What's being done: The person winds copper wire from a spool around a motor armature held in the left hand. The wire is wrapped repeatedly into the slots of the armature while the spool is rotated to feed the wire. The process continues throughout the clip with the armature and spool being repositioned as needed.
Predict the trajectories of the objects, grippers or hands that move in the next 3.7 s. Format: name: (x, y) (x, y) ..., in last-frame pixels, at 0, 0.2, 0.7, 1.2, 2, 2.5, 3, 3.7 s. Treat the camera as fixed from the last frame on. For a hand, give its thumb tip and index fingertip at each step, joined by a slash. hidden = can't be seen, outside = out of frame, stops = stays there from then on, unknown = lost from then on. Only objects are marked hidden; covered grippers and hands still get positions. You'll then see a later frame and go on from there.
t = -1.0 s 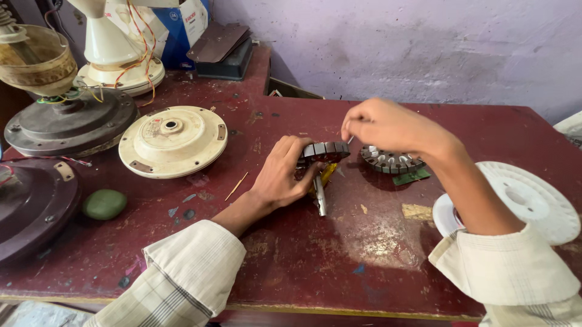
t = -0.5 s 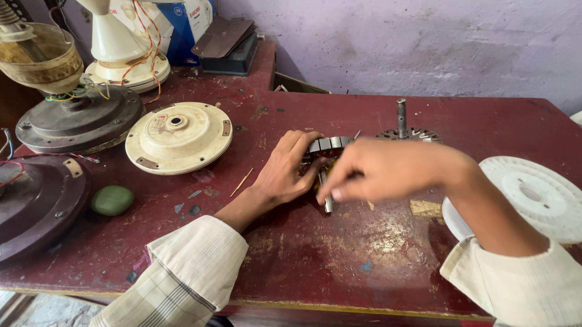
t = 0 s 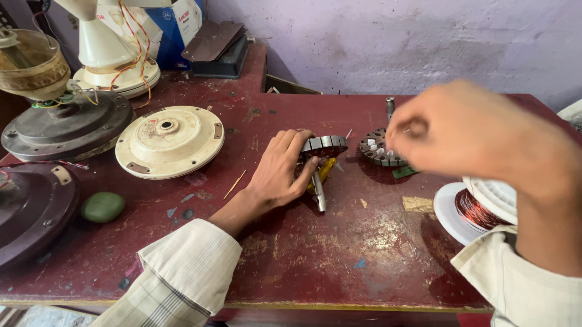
thin copper wire strand: hidden hidden hidden hidden hidden hidden (355, 165) (373, 162)
right hand: (409, 142)/(406, 142) (389, 93)/(372, 93) (339, 114)/(308, 112) (354, 202)/(325, 197) (331, 223)/(332, 237) (325, 126)/(314, 118) (309, 138)/(305, 132) (327, 152)/(318, 153)

